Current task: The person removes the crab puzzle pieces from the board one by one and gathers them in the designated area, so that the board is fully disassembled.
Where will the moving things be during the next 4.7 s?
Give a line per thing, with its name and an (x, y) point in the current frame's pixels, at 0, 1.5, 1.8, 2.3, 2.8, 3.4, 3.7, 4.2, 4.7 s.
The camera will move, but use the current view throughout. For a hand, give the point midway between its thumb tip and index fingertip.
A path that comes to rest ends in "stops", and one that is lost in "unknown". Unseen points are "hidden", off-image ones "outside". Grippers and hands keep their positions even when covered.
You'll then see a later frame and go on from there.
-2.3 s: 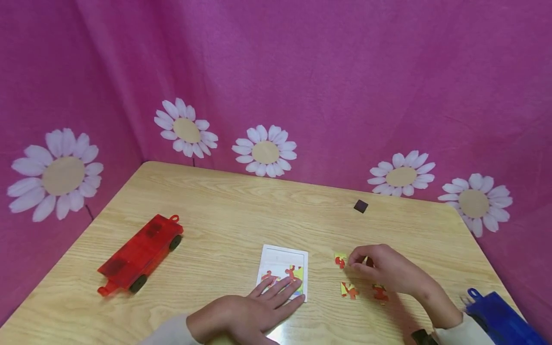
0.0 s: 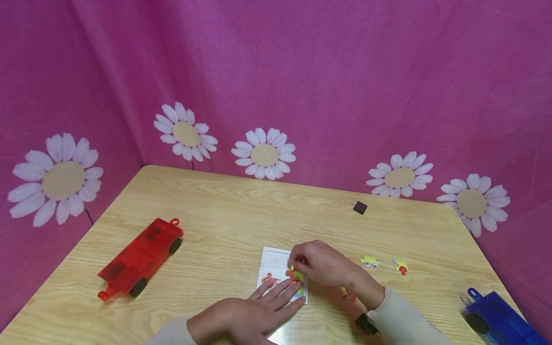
yellow edge puzzle piece with orange crab arm: (295, 275) (412, 297) stops
right hand: (294, 262) (405, 281) (405, 281) (405, 280) (368, 268) (293, 269) (277, 274) stops

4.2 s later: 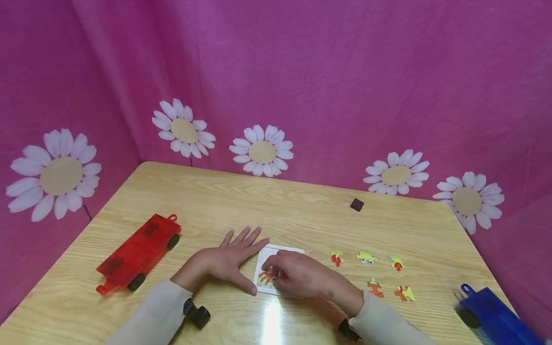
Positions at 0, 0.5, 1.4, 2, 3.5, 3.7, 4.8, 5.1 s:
yellow corner puzzle piece with red crab legs: (266, 279) (265, 279) (265, 279) (266, 278) (264, 291) (265, 291) (299, 299) (337, 305)
right hand: (273, 271) (274, 271) (275, 271) (275, 271) (272, 278) (272, 278) (303, 282) (338, 288)

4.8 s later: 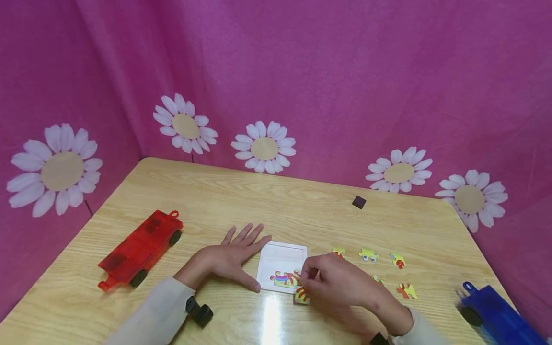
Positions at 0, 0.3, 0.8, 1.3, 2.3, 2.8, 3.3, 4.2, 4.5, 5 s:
yellow corner puzzle piece with red crab legs: (302, 296) (339, 302) (353, 314) stops
rainbow-striped puzzle piece: (281, 279) (281, 279) (281, 279) (281, 279) (280, 279) (280, 278) (280, 279) (280, 280) (284, 274) (343, 283)
right hand: (306, 279) (341, 285) (351, 297) (342, 292) (285, 273) (285, 273) (285, 273) (283, 269) (289, 263) (342, 274)

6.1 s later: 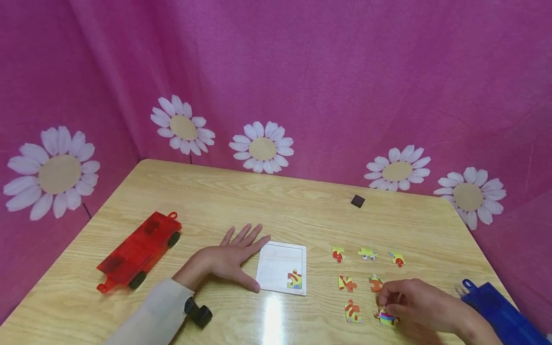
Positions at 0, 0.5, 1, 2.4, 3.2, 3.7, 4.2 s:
yellow and blue corner puzzle piece with crab legs: (295, 280) (295, 280) (294, 279) (294, 280) (333, 283) (404, 314) (419, 324)
right hand: (382, 303) (352, 279) (302, 275) (296, 268) (335, 268) (404, 295) (420, 305)

